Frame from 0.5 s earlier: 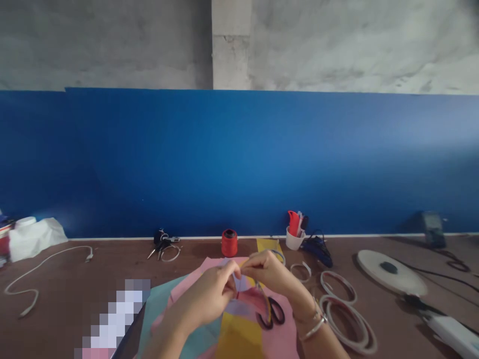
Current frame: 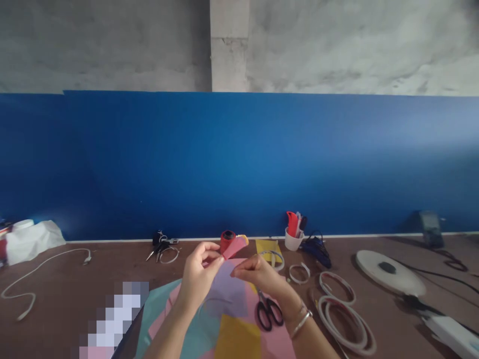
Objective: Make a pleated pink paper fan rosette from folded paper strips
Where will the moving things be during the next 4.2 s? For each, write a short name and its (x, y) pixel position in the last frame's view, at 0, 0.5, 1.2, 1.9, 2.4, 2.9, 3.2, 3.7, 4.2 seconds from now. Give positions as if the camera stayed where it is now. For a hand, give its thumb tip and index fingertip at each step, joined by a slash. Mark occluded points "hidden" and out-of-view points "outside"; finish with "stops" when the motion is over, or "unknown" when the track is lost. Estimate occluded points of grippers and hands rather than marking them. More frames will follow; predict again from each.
pleated pink paper fan: (226, 254) (225, 273) (238, 301) (224, 251) (233, 267) (237, 277) (226, 256) (221, 254) (234, 260)
left hand: (222, 258)/(219, 250) (221, 275)/(230, 276) (224, 298)/(232, 301) (220, 255)/(214, 256) (229, 270)/(237, 266) (237, 279)/(239, 266) (226, 256)/(229, 254) (221, 251)/(224, 248) (235, 263)/(237, 263)
right hand: (234, 274)/(234, 281) (244, 267)/(242, 281) (241, 277)/(251, 292) (233, 271)/(236, 285) (243, 267)/(242, 280) (244, 274)/(246, 281) (240, 261)/(238, 268) (239, 255)/(240, 267) unknown

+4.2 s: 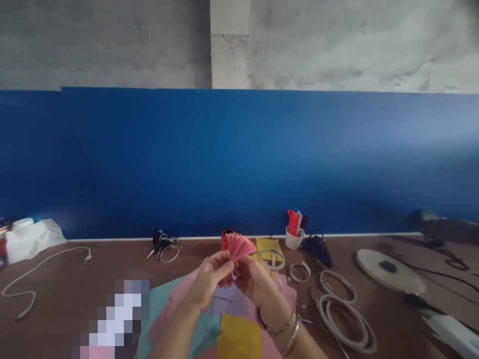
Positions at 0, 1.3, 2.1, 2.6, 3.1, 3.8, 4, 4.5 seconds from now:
pleated pink paper fan: (234, 258) (227, 331) (230, 318) (231, 316) (232, 314) (233, 309) stops
left hand: (235, 262)/(238, 261) (242, 288)/(248, 276) (224, 306)/(233, 292) (221, 302)/(227, 300) (226, 301)/(232, 304) (217, 300)/(222, 305) (213, 298)/(218, 302) (211, 298)/(214, 301)

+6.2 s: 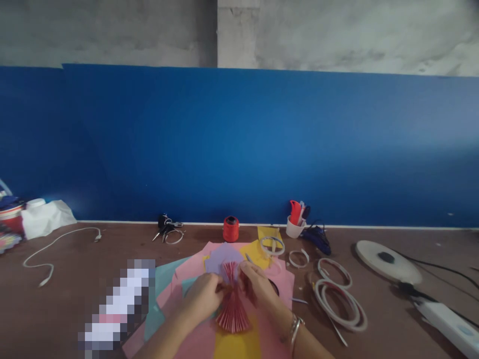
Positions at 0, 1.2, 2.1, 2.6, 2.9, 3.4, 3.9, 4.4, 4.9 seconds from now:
pleated pink paper fan: (232, 294) (229, 299) (227, 298) (226, 294) (226, 293) (233, 291) (234, 277) stops
right hand: (239, 263)/(242, 281) (238, 264)/(235, 278) (235, 268)/(236, 285) (239, 276)/(235, 289) (240, 281)/(243, 290) (226, 285)/(238, 295) (234, 277)/(237, 282) (230, 277)/(236, 284) (234, 279)/(236, 283)

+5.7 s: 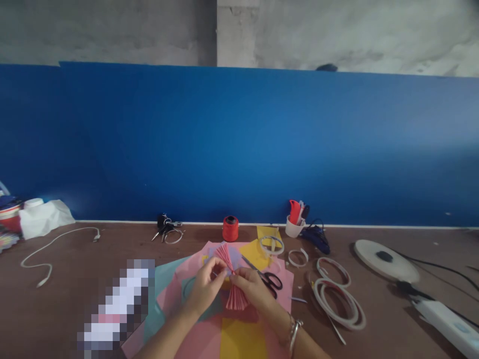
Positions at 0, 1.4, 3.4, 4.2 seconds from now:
pleated pink paper fan: (233, 279) (231, 282) (234, 299) (233, 300)
left hand: (225, 271)/(226, 272) (227, 273)/(227, 280) (232, 290)/(235, 293) (223, 297)/(236, 297)
right hand: (229, 276)/(234, 283) (228, 279)/(232, 287) (242, 275)/(231, 268) (285, 283)/(276, 277)

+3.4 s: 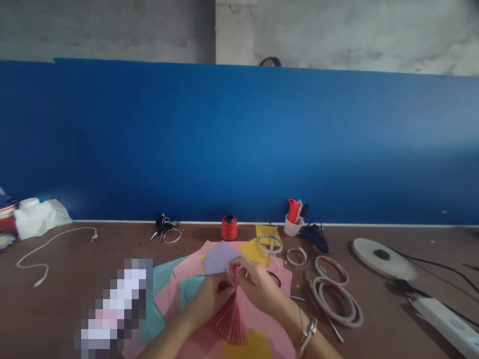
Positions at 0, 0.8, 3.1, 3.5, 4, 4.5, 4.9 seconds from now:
black-handled scissors: (272, 277) (271, 274) (257, 282) (250, 282) (249, 277) (249, 282) (253, 280)
left hand: (231, 290)/(234, 292) (222, 296)/(234, 296) unknown
right hand: (241, 275)/(230, 267) (284, 282)/(274, 276) (274, 293)/(259, 278) (265, 290)/(249, 277) (263, 286)/(247, 274) (265, 291)/(250, 280) (269, 290)/(255, 276)

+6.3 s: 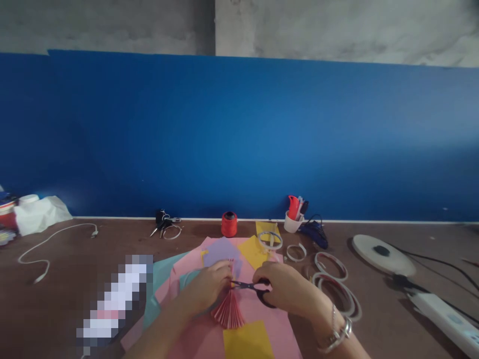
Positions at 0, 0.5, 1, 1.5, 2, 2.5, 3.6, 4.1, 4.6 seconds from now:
black-handled scissors: (252, 286) (241, 285) (239, 286) (239, 286) (240, 287) (240, 287) (243, 288) (248, 291) (268, 267)
left hand: (226, 278)/(236, 285) (228, 278)/(237, 287) (228, 277)/(235, 288) (226, 277)/(233, 288) (225, 277)/(231, 287) (225, 276)/(230, 286) (223, 273)/(228, 284) (221, 264)/(224, 274) (200, 250)/(197, 235)
right hand: (270, 294)/(256, 287) (255, 292)/(242, 285) (251, 295)/(239, 285) (251, 297)/(239, 286) (251, 295)/(240, 286) (251, 295)/(240, 287) (251, 298)/(245, 292) (259, 308)/(251, 291) (277, 274)/(274, 267)

